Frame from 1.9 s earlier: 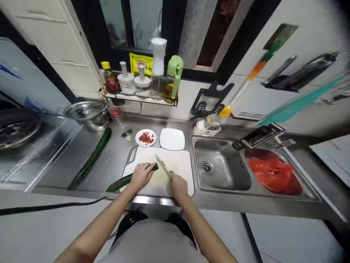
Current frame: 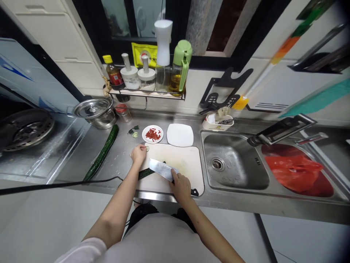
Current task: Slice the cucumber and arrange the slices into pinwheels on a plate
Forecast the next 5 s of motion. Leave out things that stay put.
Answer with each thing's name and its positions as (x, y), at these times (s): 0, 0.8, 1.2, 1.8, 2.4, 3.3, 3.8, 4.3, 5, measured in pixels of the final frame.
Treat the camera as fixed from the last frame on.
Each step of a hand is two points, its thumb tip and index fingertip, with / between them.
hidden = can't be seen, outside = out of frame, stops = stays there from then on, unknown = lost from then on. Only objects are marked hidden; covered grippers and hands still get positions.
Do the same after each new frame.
left hand: (146, 148)/(146, 148) (144, 144)/(144, 143) (153, 168)/(154, 168) (159, 168)/(164, 163) stops
right hand: (172, 181)/(172, 170) (171, 180)/(172, 169) (171, 177)/(171, 169) (174, 173)/(174, 174) (172, 176)/(172, 176) (174, 182)/(172, 182) (173, 180)/(171, 179) (170, 175)/(168, 174) (172, 179)/(170, 177)

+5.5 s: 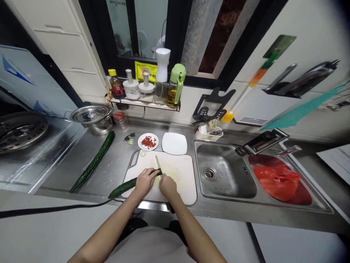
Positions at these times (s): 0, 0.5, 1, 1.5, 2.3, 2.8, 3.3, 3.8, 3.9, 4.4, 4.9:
kitchen knife with black handle: (161, 172) (164, 168) (168, 173) (171, 173) (179, 173) (178, 173) (178, 173) (178, 170) (178, 169) (168, 172) (165, 173)
thin cucumber slice: hidden hidden (165, 165) (164, 165) (144, 155) stops
left hand: (155, 175)/(160, 171) (154, 177)/(157, 169) (151, 174)/(150, 173) (162, 166)/(164, 162) (143, 155)/(142, 153) (143, 154)/(144, 153) (143, 154)/(145, 154) (152, 170)/(153, 168) (154, 174)/(155, 170) (156, 175)/(159, 171) (155, 171)/(158, 168)
right hand: (164, 180)/(162, 178) (167, 176)/(167, 175) (171, 180)/(172, 170) (172, 180)/(172, 168) (181, 179)/(184, 171) (181, 179)/(183, 171) (180, 179)/(183, 171) (179, 175)/(180, 172) (178, 174)/(177, 174) (170, 178)/(169, 180) (167, 178)/(167, 178)

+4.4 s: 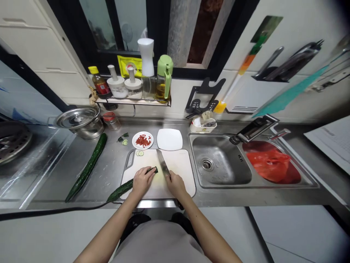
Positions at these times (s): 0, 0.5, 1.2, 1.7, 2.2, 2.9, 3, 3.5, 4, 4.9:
kitchen knife with black handle: (166, 169) (163, 170) (160, 171) (160, 174) (162, 180) (157, 169) (159, 174) (160, 177) (157, 170) (160, 173)
right hand: (168, 175)/(167, 176) (165, 175)/(164, 175) (163, 177)/(163, 177) (164, 181)/(163, 180) (166, 188)/(165, 185) (161, 177)/(159, 174) (163, 181)/(161, 179) (165, 184)/(162, 182) (160, 178)/(158, 175) (164, 182)/(162, 180)

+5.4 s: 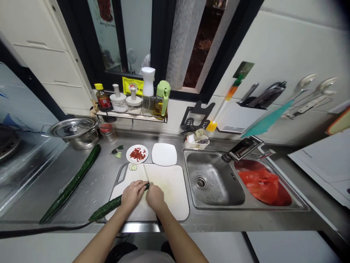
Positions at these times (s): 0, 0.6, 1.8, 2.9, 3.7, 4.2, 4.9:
kitchen knife with black handle: (149, 183) (151, 190) (160, 188) (167, 187) (165, 185) (155, 186) (152, 188)
thin cucumber slice: hidden hidden (156, 178) (136, 167) stops
left hand: (145, 186)/(148, 183) (145, 186)/(148, 182) (142, 187)/(142, 185) (133, 167)/(134, 165) (138, 175)/(138, 173) (146, 188)/(148, 185) (146, 188)/(148, 185)
right hand: (150, 189)/(149, 187) (155, 200)/(154, 198) (162, 196)/(163, 184) (171, 196)/(171, 186) (167, 194)/(169, 187) (158, 193)/(157, 195) (156, 196)/(156, 196)

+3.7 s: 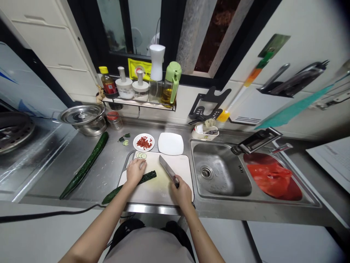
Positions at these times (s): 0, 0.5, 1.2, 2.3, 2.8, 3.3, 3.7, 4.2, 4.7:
kitchen knife with black handle: (172, 174) (162, 174) (159, 176) (160, 181) (160, 182) (159, 182) (157, 175) (155, 171) (155, 171)
left hand: (145, 163)/(145, 161) (153, 175)/(155, 173) stops
right hand: (174, 182)/(175, 176) (165, 181)/(164, 183) (163, 184)/(162, 183) (164, 190)/(163, 189) (164, 192)/(163, 191) (163, 191)/(162, 189) (161, 184)/(159, 183) (157, 178)/(156, 177) (158, 181)/(157, 179)

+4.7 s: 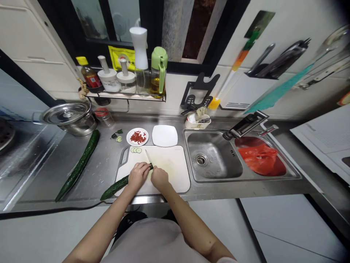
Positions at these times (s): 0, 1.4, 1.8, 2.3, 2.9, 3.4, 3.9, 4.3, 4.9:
kitchen knife with black handle: (151, 164) (160, 164) (161, 167) (162, 169) (174, 164) (173, 163) (172, 163) (171, 163) (160, 164)
thin cucumber slice: hidden hidden (159, 161) (157, 162) (142, 152) stops
left hand: (150, 168)/(152, 165) (146, 169)/(147, 164) (146, 164)/(146, 161) (158, 164)/(158, 161) (140, 152)/(140, 149) (141, 150)/(140, 149) (141, 151)/(141, 150) (143, 160)/(143, 159) (149, 168)/(150, 165)
right hand: (155, 172)/(154, 171) (164, 169)/(163, 169) (166, 172)/(165, 163) (164, 174)/(164, 164) (178, 171)/(178, 163) (177, 170)/(176, 163) (176, 169)/(175, 163) (174, 166)/(174, 164) (162, 169)/(162, 173)

